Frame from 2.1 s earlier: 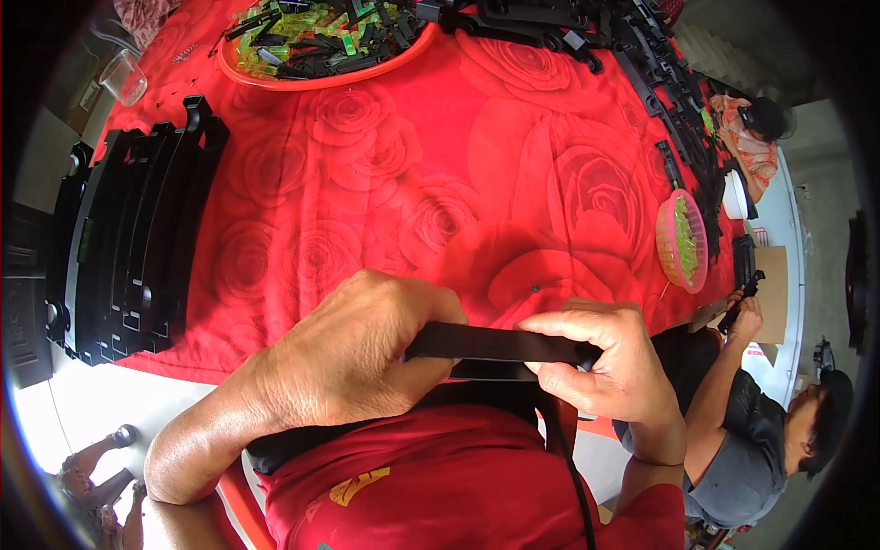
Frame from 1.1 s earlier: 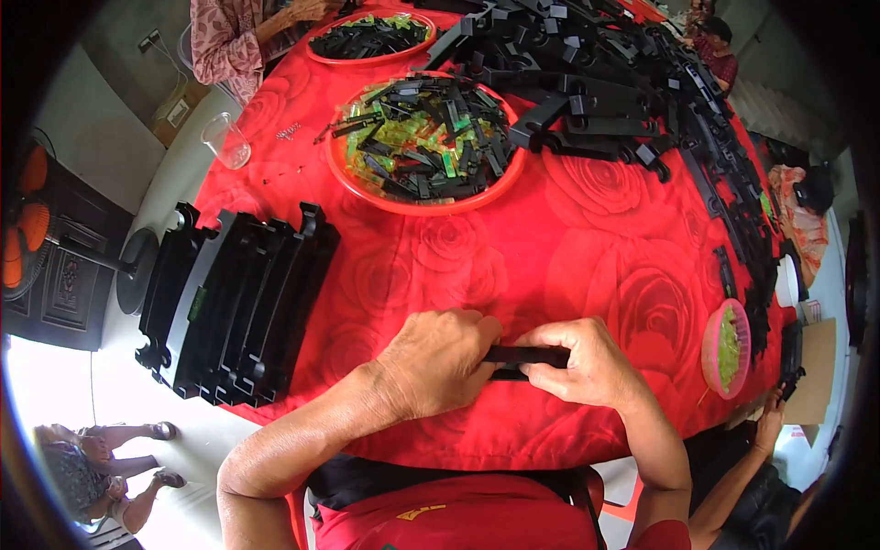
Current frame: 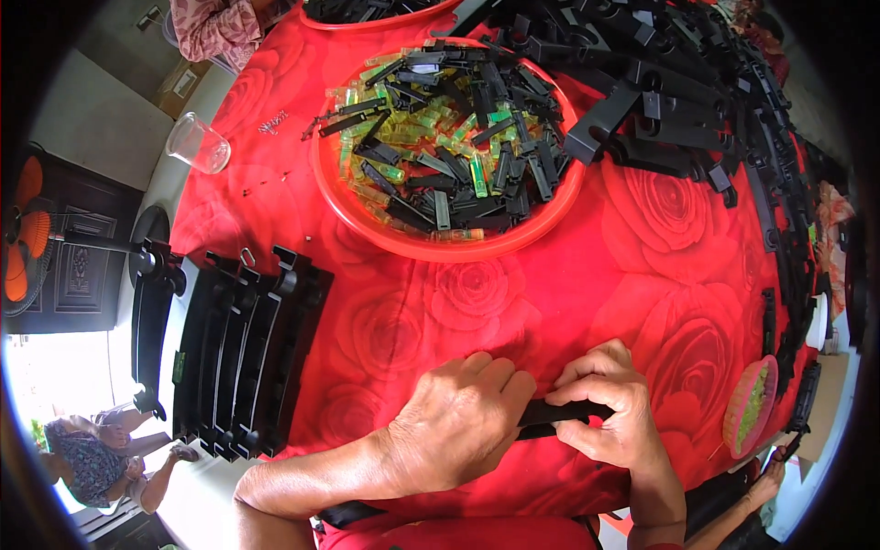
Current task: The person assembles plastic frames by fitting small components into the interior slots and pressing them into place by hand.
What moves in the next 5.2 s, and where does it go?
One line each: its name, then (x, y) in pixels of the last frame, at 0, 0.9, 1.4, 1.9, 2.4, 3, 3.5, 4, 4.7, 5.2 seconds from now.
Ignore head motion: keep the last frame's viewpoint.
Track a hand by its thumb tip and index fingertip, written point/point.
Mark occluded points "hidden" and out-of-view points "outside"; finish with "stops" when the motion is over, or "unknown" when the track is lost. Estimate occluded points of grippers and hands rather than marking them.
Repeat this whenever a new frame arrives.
long black plastic frame: (520, 418) (512, 399) (526, 405) (517, 415) (513, 416) (516, 419) (519, 422) (518, 422) (526, 427) (514, 411)
left hand: (512, 420)/(511, 398) (493, 427)/(538, 406) (486, 433)/(521, 396) (505, 433)/(524, 406) (502, 432)/(506, 414) (503, 428)/(508, 415) (503, 428)/(502, 417) (503, 422)/(502, 411) (520, 447)/(529, 379) (515, 425)/(511, 401)
right hand: (555, 426)/(553, 401) (544, 402)/(546, 359) (562, 388)/(553, 347) (575, 381)/(564, 348) (568, 379)/(554, 353) (567, 386)/(553, 354) (566, 385)/(553, 356) (565, 386)/(553, 357) (578, 388)/(573, 378) (554, 451)/(574, 413)

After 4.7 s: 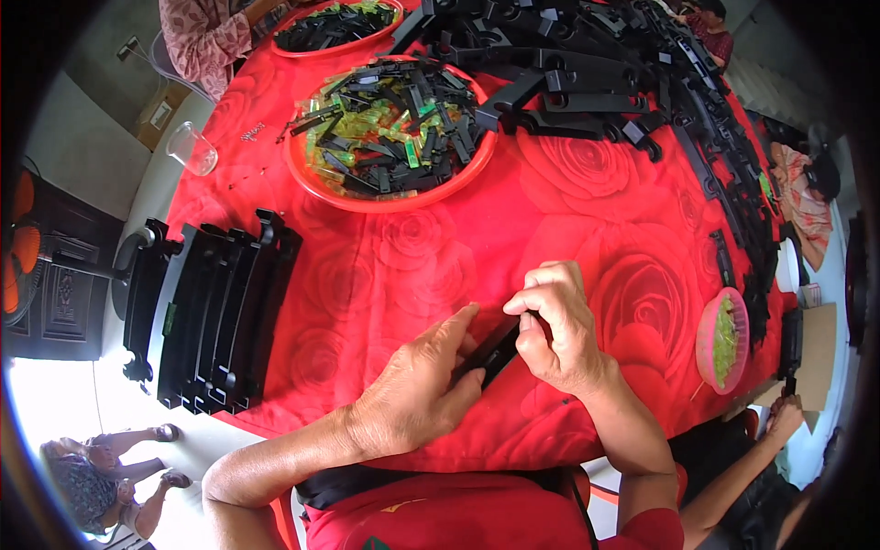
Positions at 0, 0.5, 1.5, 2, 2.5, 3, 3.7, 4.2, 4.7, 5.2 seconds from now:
long black plastic frame: (481, 360) (465, 346) (464, 368) (456, 390) (456, 389) (453, 386) (456, 391) (462, 396) (470, 403) (466, 405)
left hand: (479, 381)/(477, 315) (468, 355)/(463, 337) (482, 376)/(481, 331) (477, 366)/(499, 351) (477, 392)/(474, 362) (465, 388)/(463, 358) (466, 390)/(458, 365) (471, 391)/(472, 373) (474, 400)/(481, 380) (481, 399)/(477, 372)
right hand: (526, 320)/(515, 305) (506, 370)/(513, 321) (492, 384)/(497, 344) (465, 421)/(485, 367) (451, 409)/(470, 369) (450, 410)/(471, 371) (483, 425)/(487, 376) (491, 396)/(487, 385) (486, 423)/(491, 397) (461, 424)/(481, 389)

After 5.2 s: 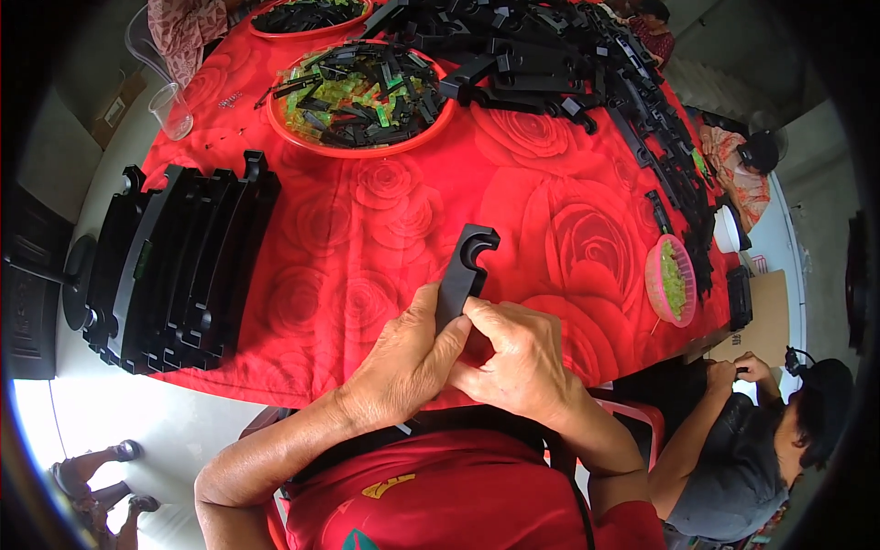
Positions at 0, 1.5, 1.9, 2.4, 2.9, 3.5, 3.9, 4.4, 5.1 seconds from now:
long black plastic frame: (448, 324) (442, 335) (449, 350) (442, 357) (442, 361) (445, 285) (456, 278) stops
left hand: (462, 318)/(451, 302) (448, 340)/(441, 314) (450, 366)/(455, 343) (446, 369)/(444, 357) (449, 373)/(440, 367) (334, 391)/(336, 372) (220, 411)/(235, 433) (260, 467)/(258, 439) (263, 462)/(258, 441)
right hand: (443, 354)/(460, 309) (440, 366)/(458, 326) (498, 328)/(500, 276) (485, 358)/(486, 342) (479, 365)/(486, 352) (490, 297)/(496, 278) (538, 330)/(546, 308) (561, 438)/(562, 424) (544, 453)/(545, 449)

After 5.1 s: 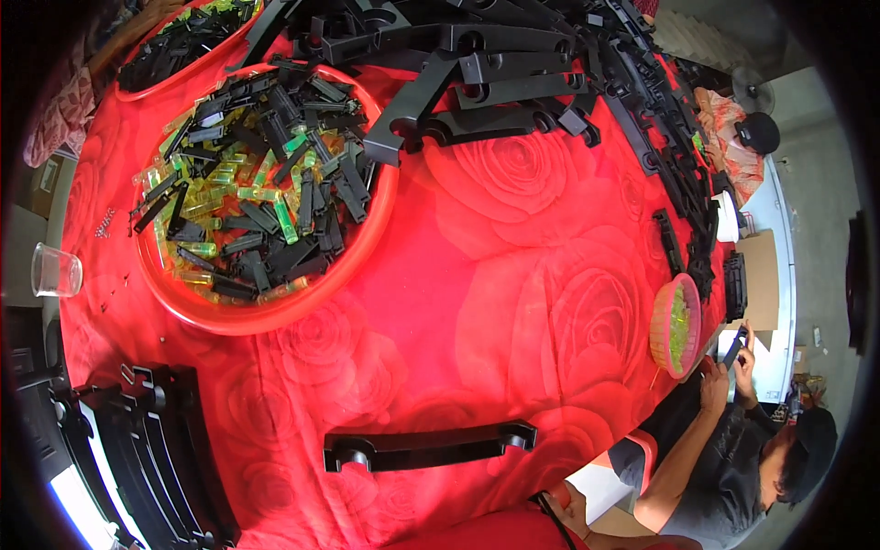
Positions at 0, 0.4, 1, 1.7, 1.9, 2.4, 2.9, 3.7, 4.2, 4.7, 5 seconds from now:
long black plastic frame: (430, 448) (430, 448) (430, 448) (430, 448) (430, 448) (430, 448) (430, 448) (392, 505) (398, 508) (400, 504) (396, 485)
left hand: (284, 531)/(273, 512) (286, 513)/(276, 498) (259, 521)/(241, 506) (222, 518)/(258, 528) (223, 521)/(259, 534) (306, 545)/(297, 530) (298, 539)/(290, 535) (394, 530)/(372, 495) (411, 514)/(391, 505) (416, 512)/(402, 493) (416, 502)/(400, 486)
right hand: (539, 494)/(540, 487) (541, 503)/(539, 501) (537, 481)/(537, 484) (513, 482)/(517, 477) (519, 483)/(523, 477) (526, 438)/(534, 432) (582, 470)/(586, 468) (444, 486)/(425, 491) (453, 498)/(438, 504) (452, 509)/(437, 498) (451, 477)/(436, 458)

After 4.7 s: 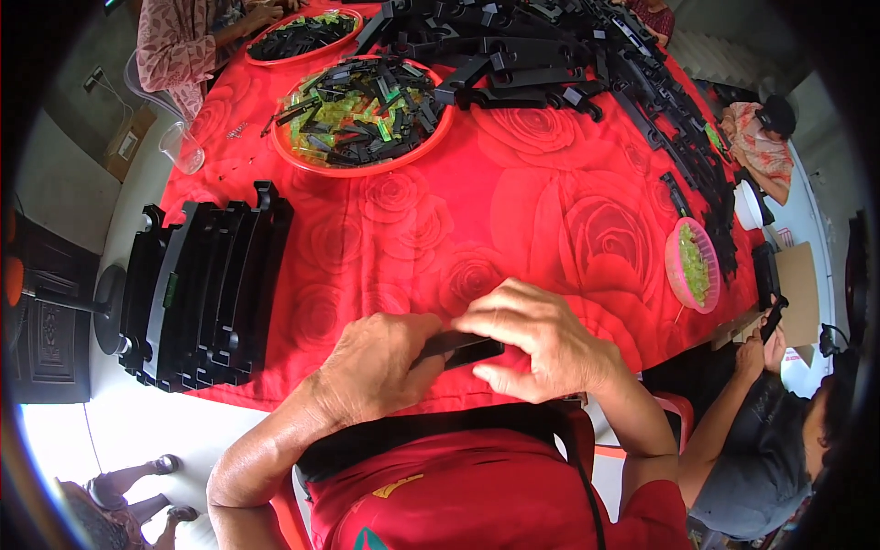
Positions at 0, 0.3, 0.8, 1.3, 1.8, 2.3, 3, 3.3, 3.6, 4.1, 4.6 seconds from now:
long black plastic frame: (432, 352) (432, 347) (433, 341) (449, 301) (433, 352) (432, 370) (439, 390) (439, 391) (446, 381) (474, 371) (472, 377)
left hand: (445, 361)/(436, 347) (447, 355)/(435, 340) (449, 351)/(439, 334) (371, 277)/(367, 230) (392, 258)/(415, 248) (417, 277)/(438, 271) (441, 314)/(450, 290) (443, 315)/(454, 301) (411, 286)/(455, 266) (458, 394)/(466, 358) (459, 380)/(461, 394)
right hand: (479, 361)/(466, 326) (483, 346)/(472, 324) (482, 342)/(477, 328) (496, 327)/(494, 330) (438, 398)/(439, 354) (437, 384)/(432, 348) (450, 413)/(453, 391) (447, 417)/(446, 391) (469, 383)/(460, 336) (485, 317)/(485, 274) (507, 319)/(512, 286)

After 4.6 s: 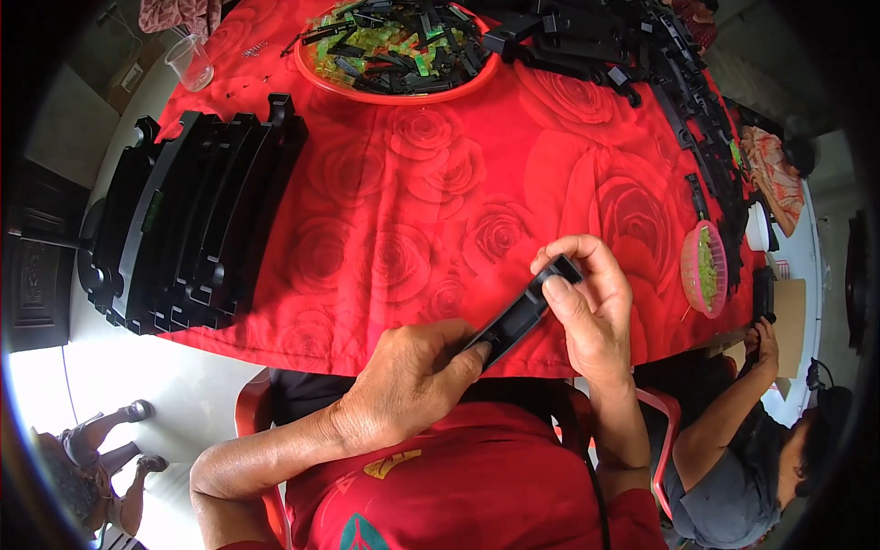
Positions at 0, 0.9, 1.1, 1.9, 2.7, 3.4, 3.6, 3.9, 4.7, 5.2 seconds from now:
long black plastic frame: (487, 344) (480, 372) (489, 365) (507, 353) (477, 288) (458, 237) (445, 236) (438, 237) stops
left hand: (475, 345)/(472, 361) (471, 376)/(477, 379) (481, 370)/(483, 354) (463, 375)/(470, 340) (431, 260)/(412, 231) (469, 256)/(448, 199) (453, 273)/(434, 188) (434, 285)/(423, 213) (432, 259)/(411, 220) (437, 262)/(416, 215)
right hand: (542, 284)/(551, 248) (547, 353)/(582, 316) (559, 343)/(591, 307) (585, 312)/(610, 285) (544, 317)/(559, 297) (497, 299)/(514, 283) (452, 315)/(483, 258) (449, 304)/(470, 263) (436, 305)/(460, 272) (440, 303)/(461, 276)

